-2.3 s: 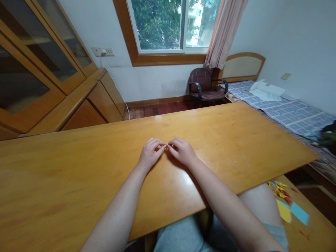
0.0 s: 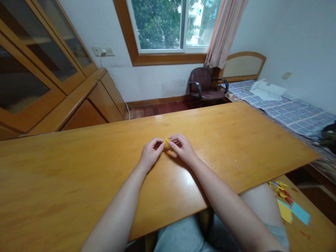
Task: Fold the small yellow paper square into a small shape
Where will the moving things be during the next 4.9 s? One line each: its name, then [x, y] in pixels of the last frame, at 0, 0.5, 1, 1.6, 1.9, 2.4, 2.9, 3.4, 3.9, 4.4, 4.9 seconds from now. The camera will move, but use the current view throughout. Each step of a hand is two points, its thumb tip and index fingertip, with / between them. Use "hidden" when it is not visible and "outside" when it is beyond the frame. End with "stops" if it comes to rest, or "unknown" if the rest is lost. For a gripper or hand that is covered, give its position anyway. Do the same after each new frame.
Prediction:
right hand: [170, 143]/[170, 144] [170, 144]/[171, 145] [170, 144]/[171, 144] [170, 145]/[170, 145] [169, 146]/[170, 144] [169, 146]/[171, 140] [170, 145]/[172, 138] stops

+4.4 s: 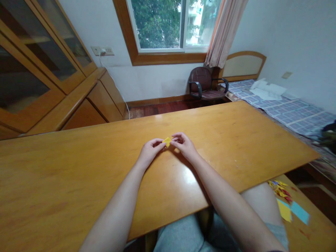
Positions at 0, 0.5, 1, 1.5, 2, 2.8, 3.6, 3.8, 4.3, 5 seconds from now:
right hand: [171, 143]/[173, 137] [171, 142]/[173, 137] [171, 143]/[173, 138] [171, 143]/[173, 138] [172, 141]/[175, 137] [168, 145]/[169, 140] [170, 142]/[171, 143] stops

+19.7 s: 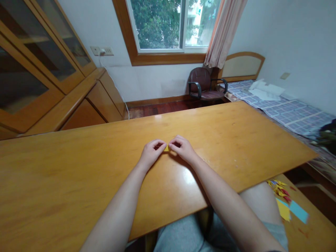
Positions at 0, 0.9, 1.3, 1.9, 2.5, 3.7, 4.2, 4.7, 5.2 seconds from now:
right hand: [169, 145]/[170, 148] [171, 144]/[172, 147] [171, 144]/[171, 146] [171, 144]/[171, 147] [174, 139]/[175, 142] [171, 143]/[172, 145] [170, 143]/[171, 146] [168, 147]/[169, 149] [171, 143]/[171, 146]

